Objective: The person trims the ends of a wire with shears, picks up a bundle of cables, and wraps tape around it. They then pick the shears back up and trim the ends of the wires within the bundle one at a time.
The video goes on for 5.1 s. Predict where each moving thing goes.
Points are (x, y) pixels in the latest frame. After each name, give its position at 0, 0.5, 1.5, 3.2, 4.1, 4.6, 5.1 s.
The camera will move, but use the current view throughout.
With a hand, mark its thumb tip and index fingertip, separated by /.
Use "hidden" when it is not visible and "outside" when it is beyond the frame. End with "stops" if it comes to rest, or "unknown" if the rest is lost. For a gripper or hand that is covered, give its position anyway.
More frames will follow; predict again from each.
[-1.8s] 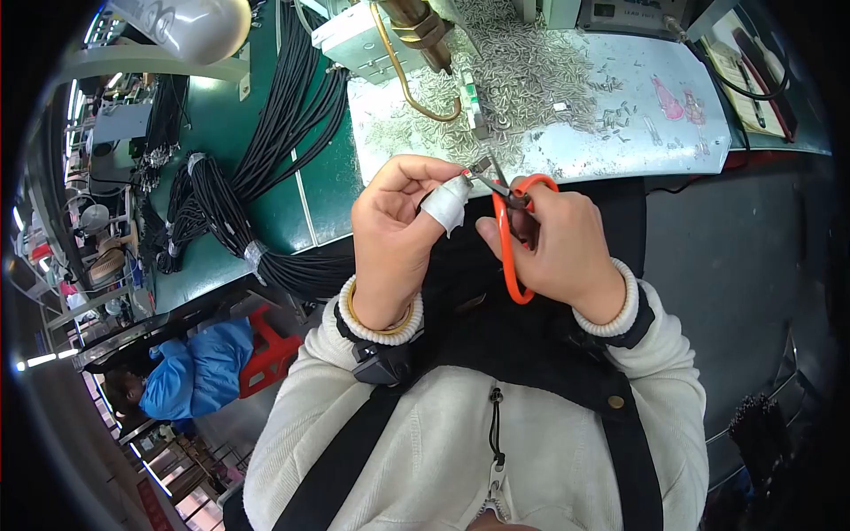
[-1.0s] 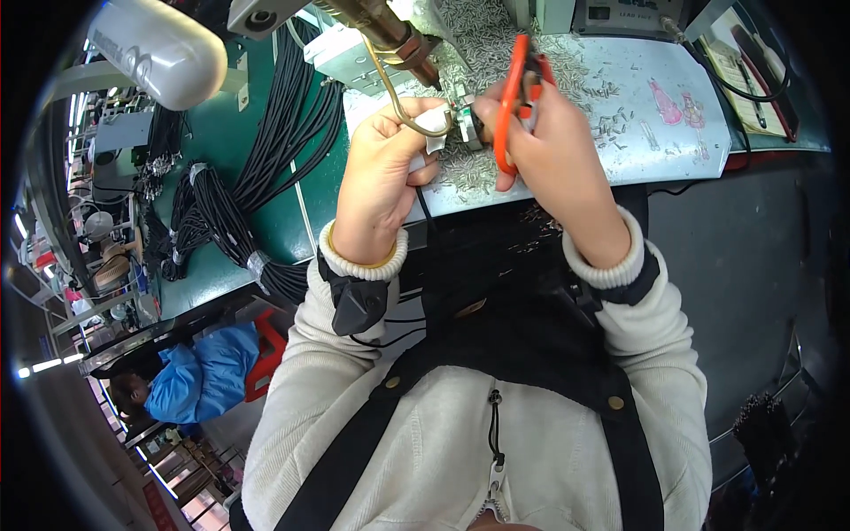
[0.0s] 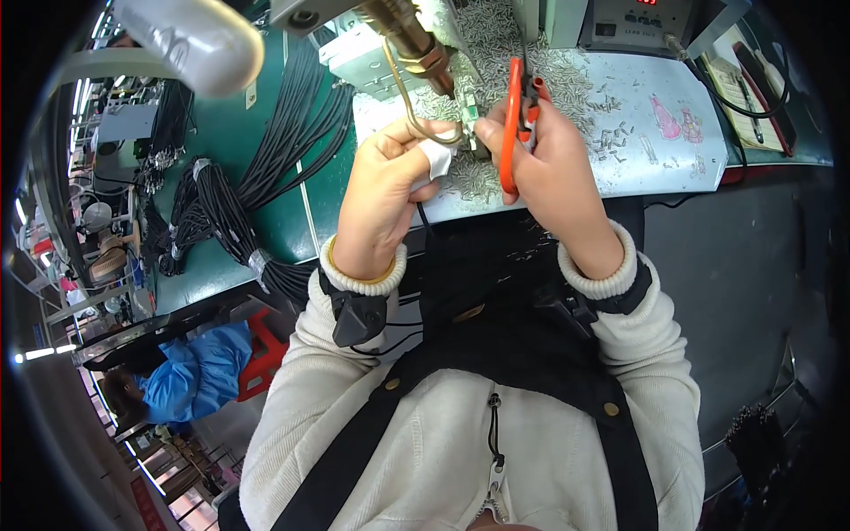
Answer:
orange-handled shears: (515, 113) (574, 233) (559, 232) (632, 129) stops
single black cable: (424, 219) (433, 266) hidden hidden hidden hidden hidden
tied bundle of black cables: (248, 250) (248, 250) (248, 250) (210, 464) (205, 149) (177, 242) (177, 242)
looped tied bundle of black cables: hidden hidden hidden (134, 194) (241, 200) (238, 210) (247, 208)
left hand: (446, 144)/(448, 128) (472, 274)/(482, 258) (517, 269)/(532, 240) outside/(124, 528) (156, 108)/(148, 109) (278, 251)/(273, 226) (189, 114)/(221, 98)
right hand: (481, 126)/(492, 133) (539, 236)/(508, 248) (545, 242)/(534, 191) (233, 215)/(235, 270) (296, 173)/(290, 178) (289, 153)/(277, 172) (261, 275)/(245, 231)

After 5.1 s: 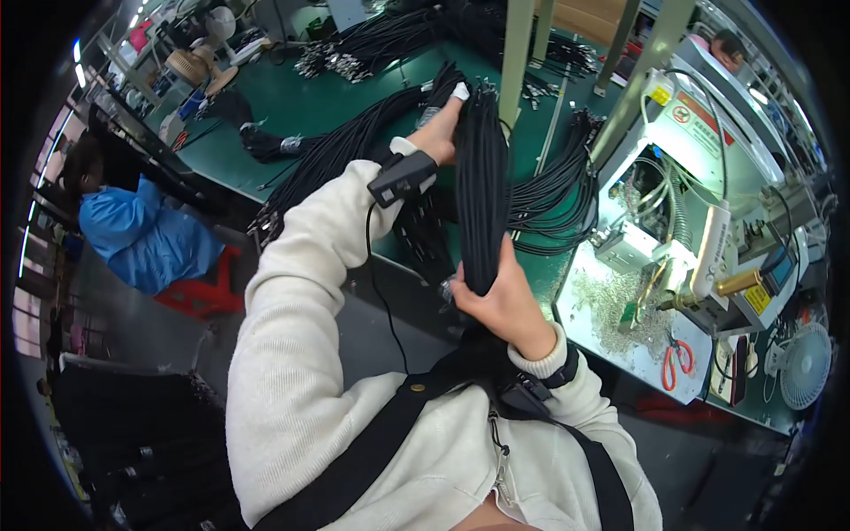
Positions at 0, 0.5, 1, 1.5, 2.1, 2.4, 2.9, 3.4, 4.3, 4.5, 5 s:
orange-handled shears: (677, 357) (677, 357) (677, 357) (677, 357) (677, 357) (672, 355) (675, 353) (709, 365) (655, 391) (566, 319) (503, 274)
looped tied bundle of black cables: (481, 226) (530, 203) (516, 273) (481, 273) (496, 256) (499, 250) (505, 246) (480, 235) (491, 227) (518, 219) (536, 217)
bunch of black cables with metal plugs: hidden hidden hidden hidden hidden hidden hidden hidden hidden (472, 240) (317, 178)
left hand: (468, 93)/(496, 118) outside (530, 108)/(517, 85) (425, 148)/(421, 109) (497, 290)/(497, 257) (492, 277)/(487, 245) (495, 272)/(497, 240) (489, 246)/(481, 230) (514, 211)/(511, 201) (510, 196)/(520, 208) (238, 78)/(284, 60)
right hand: (459, 282)/(478, 242) (478, 288)/(487, 256) (511, 258)/(505, 255) (500, 270)/(485, 270) (671, 379)/(651, 387) (682, 361)/(690, 358) (673, 364)/(687, 347) (713, 367)/(715, 349) (635, 407)/(618, 401) (547, 317)/(540, 301) (482, 286)/(494, 265)

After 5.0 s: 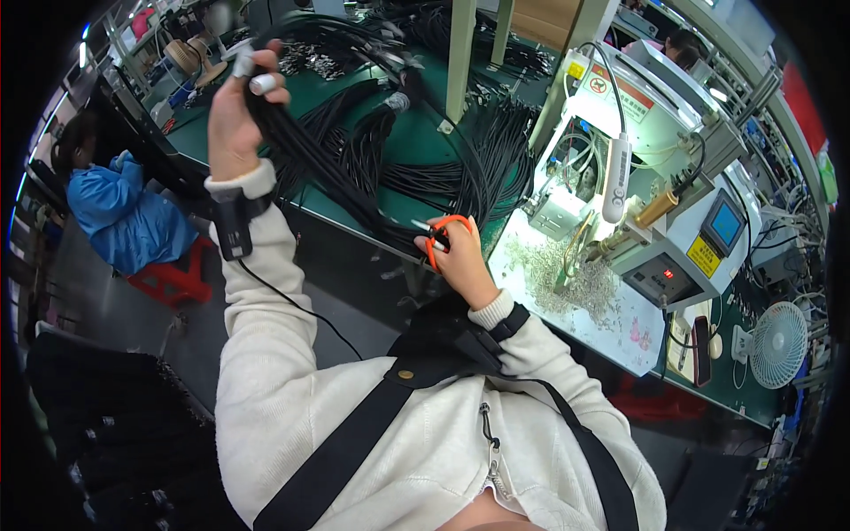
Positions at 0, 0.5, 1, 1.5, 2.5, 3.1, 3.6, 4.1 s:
orange-handled shears: (442, 236) (437, 251) (430, 285) (449, 322) (479, 335) (484, 343) (498, 327) (600, 370)
bunch of black cables with metal plugs: (286, 133) (326, 192) (372, 215) (402, 252) (412, 255) (403, 267) (413, 223) (450, 239)
left hand: (241, 53)/(274, 44) (327, 152)/(347, 136) (393, 237)/(393, 207) (428, 309)/(435, 280) (453, 287)/(465, 278) (454, 291)/(464, 272) (435, 235)/(436, 225) (466, 273)/(475, 269)
right hand: (421, 244)/(432, 226) (411, 234)/(409, 224) (400, 293)/(403, 294) (430, 316)/(435, 311) (458, 324)/(454, 317) (460, 331)/(464, 331) (479, 322)/(477, 308) (568, 364)/(554, 348)

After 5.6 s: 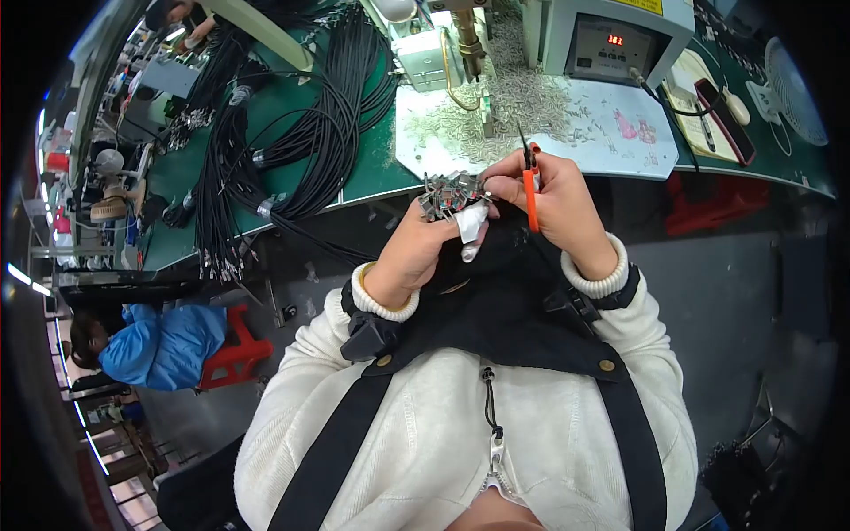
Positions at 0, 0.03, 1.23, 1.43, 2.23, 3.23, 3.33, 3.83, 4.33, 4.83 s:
orange-handled shears: (530, 179) (527, 181) (522, 199) (517, 205) (501, 218) (514, 108) (509, 111) (511, 112) (522, 122) (520, 155)
bunch of black cables with metal plugs: (452, 196) (451, 195) (447, 173) (449, 183) (432, 164) (442, 108) (441, 107) (440, 109) (432, 118) (429, 164)
left hand: (481, 219)/(489, 203) (481, 219)/(488, 204) (474, 187)/(479, 180) (478, 192)/(477, 178) (467, 181)/(465, 169) (467, 107)/(467, 109) (467, 108)/(468, 110) (471, 113)/(466, 110) (458, 119)/(464, 118) (472, 173)/(472, 160)
right hand: (492, 186)/(486, 181) (491, 186)/(489, 183) (507, 183)/(502, 171) (509, 191)/(502, 179) (478, 224)/(503, 212) (493, 100)/(493, 112) (491, 100)/(493, 113) (499, 106)/(496, 115) (497, 113)/(499, 121) (492, 146)/(498, 165)

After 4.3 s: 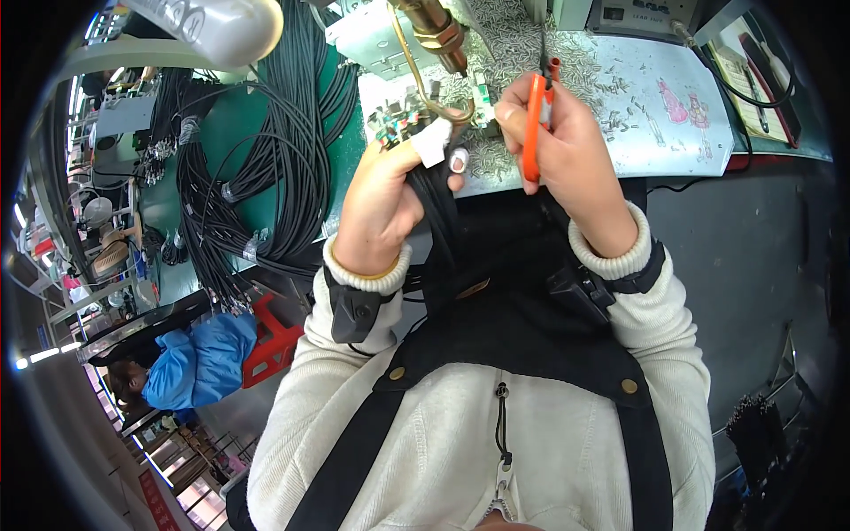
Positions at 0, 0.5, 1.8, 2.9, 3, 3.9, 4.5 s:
orange-handled shears: (537, 114) (539, 172) (527, 223) (521, 90) (522, 90) (525, 165) (534, 217)
bunch of black cables with metal plugs: (405, 126) (413, 201) (409, 186) (414, 100) (412, 97) (441, 192) (407, 182)
left hand: (443, 123)/(452, 114) (473, 203)/(471, 179) (464, 198)/(462, 179) (452, 101)/(452, 94) (452, 104)/(452, 94) (484, 198)/(484, 183) (464, 197)/(459, 180)
right hand: (498, 107)/(502, 113) (497, 166)/(509, 185) (501, 220)/(525, 206) (486, 86)/(495, 96) (486, 86)/(495, 95) (491, 159)/(499, 151) (503, 192)/(500, 178)

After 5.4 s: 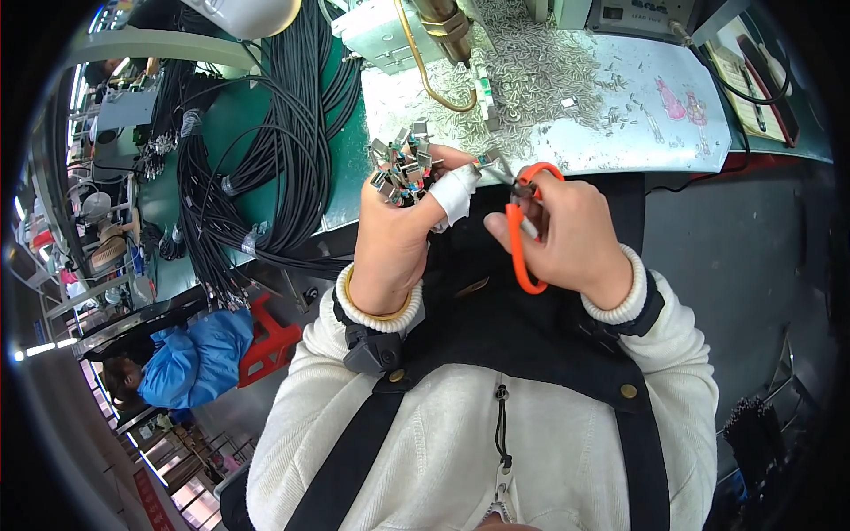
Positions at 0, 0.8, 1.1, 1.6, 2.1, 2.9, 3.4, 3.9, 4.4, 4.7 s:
orange-handled shears: (523, 219) (525, 84) (523, 87) (525, 90) (539, 172) (541, 182) (544, 182) (535, 227) (557, 207) (517, 226)
bunch of black cables with metal plugs: (404, 169) (418, 89) (412, 89) (410, 98) (445, 192) (432, 201) (440, 214) (428, 190) (411, 193) (407, 190)
left hand: (463, 178)/(464, 163) (453, 93)/(458, 90) (452, 96)/(454, 90) (453, 102)/(459, 91) (491, 211)/(503, 199) (470, 228)/(478, 189) (473, 201)/(478, 189) (476, 203)/(471, 181) (468, 197)/(465, 182) (466, 196)/(462, 179)
right hand: (505, 211)/(525, 206) (492, 85)/(497, 92) (494, 87)/(496, 93) (495, 90)/(496, 94) (487, 180)/(497, 178) (500, 175)/(510, 220) (496, 189)/(503, 218) (510, 190)/(507, 182) (505, 190)/(508, 191) (490, 232)/(517, 212)

